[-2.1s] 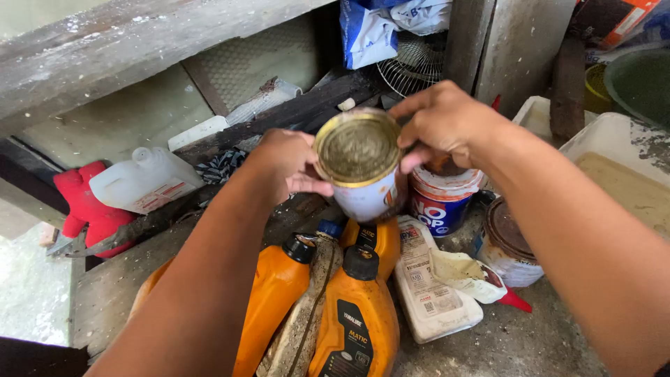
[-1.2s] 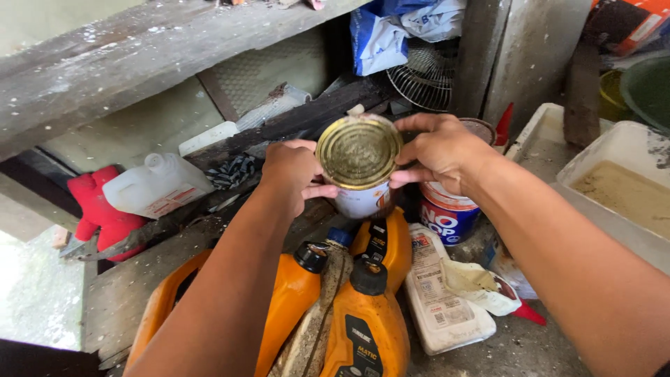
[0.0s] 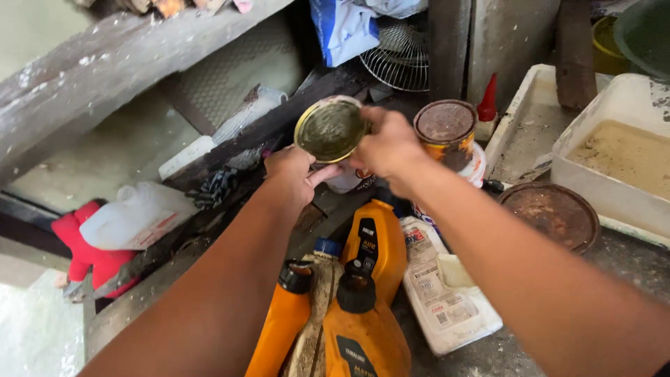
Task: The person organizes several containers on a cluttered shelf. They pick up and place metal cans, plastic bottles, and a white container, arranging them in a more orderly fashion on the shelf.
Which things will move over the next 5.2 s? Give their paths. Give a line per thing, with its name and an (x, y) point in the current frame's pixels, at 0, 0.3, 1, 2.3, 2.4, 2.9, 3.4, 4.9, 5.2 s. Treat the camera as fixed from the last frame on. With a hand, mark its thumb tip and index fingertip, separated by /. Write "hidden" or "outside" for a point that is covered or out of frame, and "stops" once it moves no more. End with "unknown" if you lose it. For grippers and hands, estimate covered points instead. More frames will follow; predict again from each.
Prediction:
large white and brown wood stain can: (337, 141) (333, 138) (331, 131) (367, 114) (365, 112) (365, 109) (371, 102) (371, 89) (370, 89)
left hand: (309, 157)/(300, 144) (313, 143)/(304, 146) (306, 138)/(301, 153) (337, 117)/(331, 114) (346, 113)/(334, 112) (335, 111)/(338, 106) (353, 90)/(350, 100) (372, 150)/(400, 129) (390, 142)/(391, 139)
right hand: (352, 150)/(357, 112) (339, 163)/(336, 130) (333, 150)/(338, 129) (421, 98)/(419, 84) (425, 104)/(427, 90) (420, 148)/(422, 103) (419, 149)/(422, 103) (422, 148)/(424, 121) (424, 149)/(423, 119)

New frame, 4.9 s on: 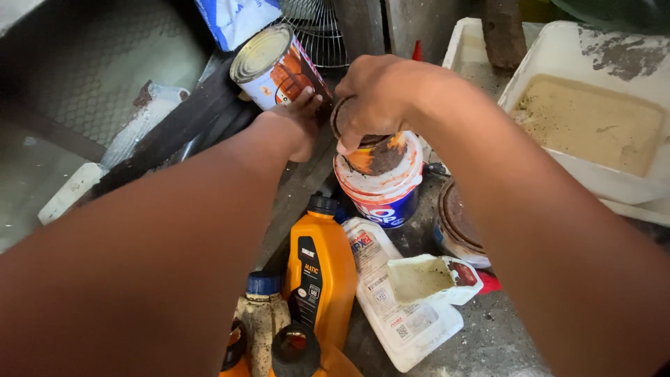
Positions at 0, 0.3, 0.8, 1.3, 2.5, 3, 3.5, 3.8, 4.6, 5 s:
large white and brown wood stain can: (281, 75) (278, 77) (274, 80) (257, 82) stops
small rusty orange can: (372, 143) (370, 144) (368, 144) (367, 135) (338, 146) (336, 153) (333, 149) (332, 150) (344, 152) (340, 146)
left hand: (300, 146)/(328, 115) (318, 135)/(319, 129) (305, 153)/(310, 129) (340, 158)/(352, 138) (346, 175)/(311, 100) (357, 169)/(310, 131) (353, 151)/(305, 130) (352, 154)/(308, 130) (351, 137)/(327, 133) (296, 143)/(301, 144)
right hand: (346, 151)/(345, 112) (348, 151)/(344, 110) (344, 152)/(340, 108) (341, 132)/(349, 78) (361, 126)/(331, 111) (356, 132)/(341, 119) (343, 122)/(346, 129) (333, 125)/(341, 133) (335, 116)/(351, 123) (358, 125)/(354, 116)

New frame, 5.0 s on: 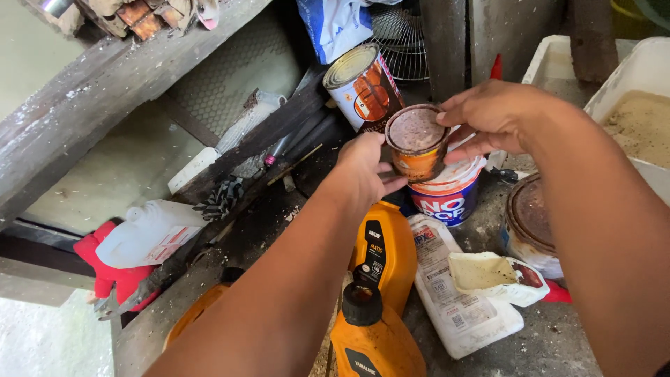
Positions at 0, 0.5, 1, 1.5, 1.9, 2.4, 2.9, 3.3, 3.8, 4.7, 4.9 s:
small rusty orange can: (418, 141) (417, 115) (407, 79) (420, 92) (422, 99) (426, 92) (419, 99) (415, 101) (414, 95) (409, 102) (409, 102)
blue No Drop tub with white lid: (446, 185) (446, 185) (446, 185) (446, 185) (446, 185) (446, 185) (446, 185) (446, 185) (446, 185) (441, 165) (441, 166)
left hand: (379, 137)/(381, 140) (391, 110)/(387, 101) (388, 79)/(387, 70) (413, 99)/(420, 103) (416, 95)/(419, 99) (425, 89)/(430, 93) (417, 99)/(398, 95) (404, 97)/(393, 94) (403, 108)/(394, 106) (415, 146)/(404, 139) (419, 151)/(409, 145)
right hand: (438, 123)/(434, 117) (441, 104)/(435, 90) (428, 86)/(421, 55) (416, 121)/(411, 119) (423, 129)/(424, 118) (429, 123)/(417, 101) (434, 131)/(435, 95) (433, 134)/(433, 104) (425, 138)/(412, 118) (444, 136)/(444, 118) (441, 138)/(441, 120)

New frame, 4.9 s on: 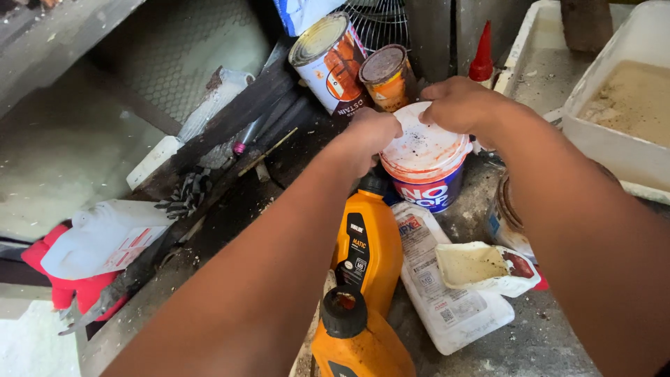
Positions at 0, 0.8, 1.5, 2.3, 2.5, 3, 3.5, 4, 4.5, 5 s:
blue No Drop tub with white lid: (424, 157) (424, 164) (432, 169) (424, 168) (420, 172) (418, 166) (393, 144) (361, 134) (337, 131) (318, 136)
left hand: (399, 134)/(389, 127) (400, 176)/(389, 162) (416, 160)/(416, 155) (402, 165)/(381, 158) (395, 166)/(377, 158) (383, 164)/(369, 157) (348, 147)/(350, 151) (348, 139)/(345, 144) (336, 138)/(325, 133) (324, 138)/(309, 141)
right hand: (423, 119)/(422, 98) (464, 135)/(475, 132) (460, 129)/(473, 119) (453, 152)/(469, 139) (446, 153)/(460, 144) (449, 125)/(455, 127) (422, 93)/(430, 94) (405, 99)/(399, 94) (382, 106)/(383, 82) (351, 131)/(345, 83)

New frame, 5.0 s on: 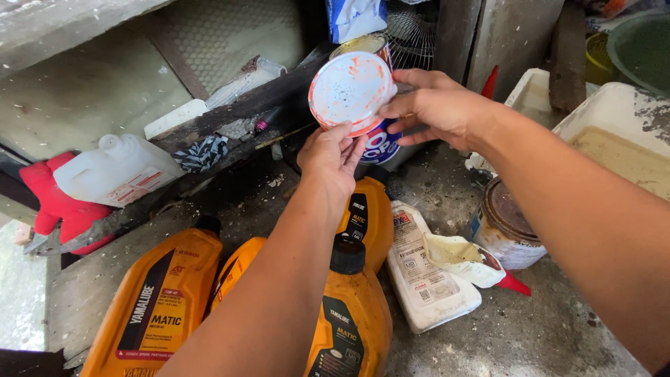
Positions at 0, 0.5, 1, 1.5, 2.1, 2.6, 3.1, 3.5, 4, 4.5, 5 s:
blue No Drop tub with white lid: (358, 107) (342, 106) (352, 105) (362, 105) (366, 106) (365, 105) (360, 105) (343, 105) (357, 106) stops
left hand: (352, 121)/(337, 122) (349, 119)/(329, 129) (348, 126)/(334, 115) (358, 132)/(336, 109) (368, 126)/(345, 80) (355, 133)/(343, 80) (361, 131)/(351, 83) (342, 133)/(334, 83) (352, 131)/(363, 127) (341, 108)/(338, 66) (347, 120)/(361, 84)
right hand: (382, 112)/(381, 79) (377, 134)/(352, 91) (380, 129)/(369, 86) (379, 123)/(376, 74) (378, 123)/(375, 68) (379, 124)/(377, 67) (381, 129)/(382, 65) (364, 150)/(359, 98) (373, 131)/(372, 89) (363, 123)/(369, 67) (365, 119)/(367, 76)

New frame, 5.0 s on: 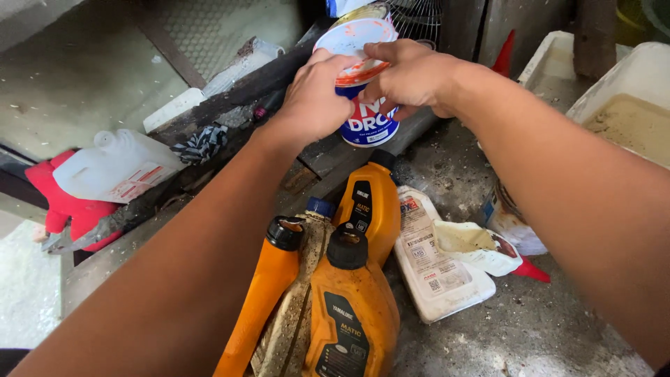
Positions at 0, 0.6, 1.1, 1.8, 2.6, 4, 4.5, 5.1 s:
blue No Drop tub with white lid: (360, 83) (364, 82) (360, 84) (360, 84) (360, 84) (361, 83) (359, 83) (389, 83)
left hand: (345, 101)/(359, 60) (337, 107)/(352, 59) (325, 111)/(339, 57) (327, 114)/(339, 57) (328, 113)/(340, 55) (328, 82)/(307, 46) (334, 61)/(329, 67) (374, 85)/(354, 82)
right hand: (363, 100)/(365, 50) (352, 80)/(366, 53) (356, 88)/(355, 68) (354, 80)/(375, 35) (365, 86)/(378, 43) (368, 76)/(372, 40) (410, 55)/(409, 50) (422, 67)/(419, 59)

